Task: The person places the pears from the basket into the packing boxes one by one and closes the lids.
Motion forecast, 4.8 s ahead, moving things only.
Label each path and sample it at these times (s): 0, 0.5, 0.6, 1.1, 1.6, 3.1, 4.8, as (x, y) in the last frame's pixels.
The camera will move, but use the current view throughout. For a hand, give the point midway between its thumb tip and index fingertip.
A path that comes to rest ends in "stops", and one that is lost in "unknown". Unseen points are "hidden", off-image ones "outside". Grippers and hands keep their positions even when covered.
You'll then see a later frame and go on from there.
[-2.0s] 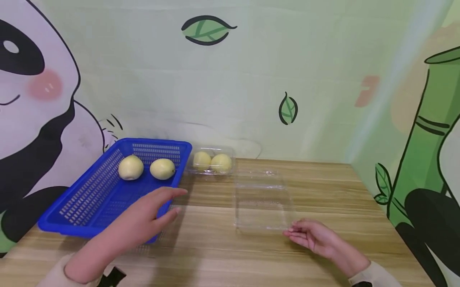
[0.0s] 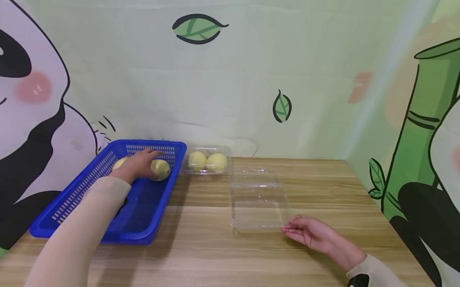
pale yellow pear: (159, 170) (159, 170) (159, 170) (159, 170) (159, 170) (153, 161) (170, 149)
left hand: (165, 163) (166, 167) (166, 167) (168, 166) (167, 167) (160, 160) (173, 144)

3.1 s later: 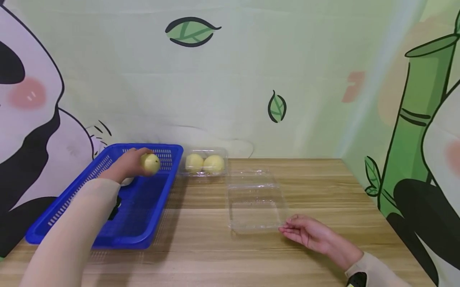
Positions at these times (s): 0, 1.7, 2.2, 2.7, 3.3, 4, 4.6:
pale yellow pear: (149, 164) (165, 152) (189, 166) (222, 182) (235, 187) (248, 188) (259, 195)
left hand: (157, 162) (169, 147) (190, 159) (220, 174) (232, 178) (243, 178) (254, 186)

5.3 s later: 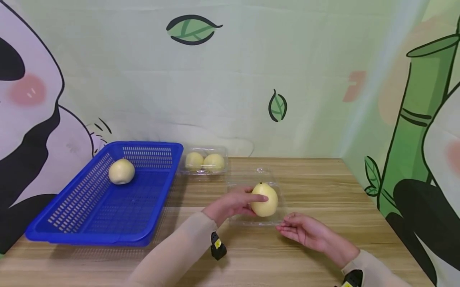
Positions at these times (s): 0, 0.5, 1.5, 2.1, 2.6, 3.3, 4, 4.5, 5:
left hand: (261, 192) (264, 196) (266, 200) (266, 202) (265, 202) (265, 202) (259, 197) (254, 191) (251, 188)

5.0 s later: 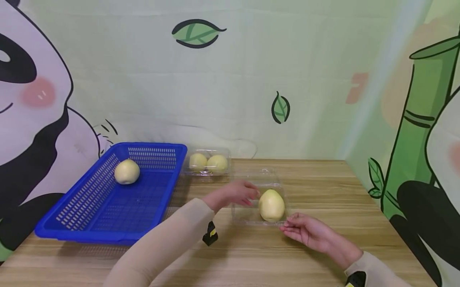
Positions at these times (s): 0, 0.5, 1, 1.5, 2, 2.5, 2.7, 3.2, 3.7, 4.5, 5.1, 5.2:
left hand: (254, 189) (251, 186) (241, 175) (220, 160) (201, 149) (175, 143) (167, 141) (149, 141) (137, 145) (138, 156) (136, 160) (135, 161)

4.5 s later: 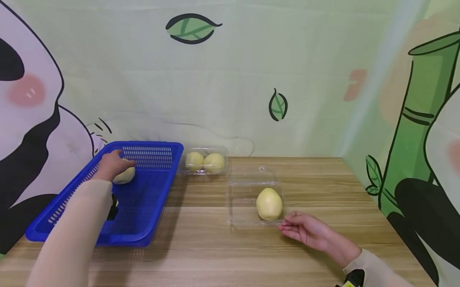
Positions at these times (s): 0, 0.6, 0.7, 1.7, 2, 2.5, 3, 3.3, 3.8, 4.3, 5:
pale yellow pear: (123, 171) (123, 171) (123, 171) (126, 170) (126, 170) (126, 171) (125, 171) (125, 167) (125, 158) (125, 147) (125, 138)
left hand: (133, 156) (131, 160) (130, 160) (132, 165) (132, 166) (132, 166) (131, 166) (132, 163) (129, 153) (128, 143) (127, 134)

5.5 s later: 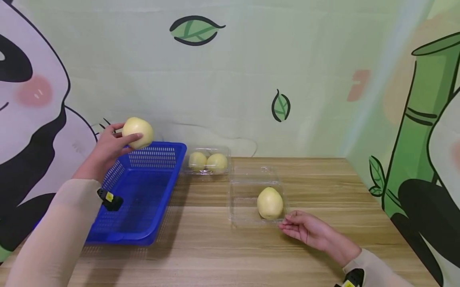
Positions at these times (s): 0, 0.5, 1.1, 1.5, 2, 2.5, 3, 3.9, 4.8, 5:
pale yellow pear: (137, 133) (153, 130) (170, 128) (182, 130) (196, 134) (211, 138) (229, 145) (241, 173) (247, 190) (247, 191)
left hand: (140, 129) (154, 126) (170, 126) (179, 128) (192, 132) (207, 135) (224, 142) (235, 167) (242, 182) (243, 184)

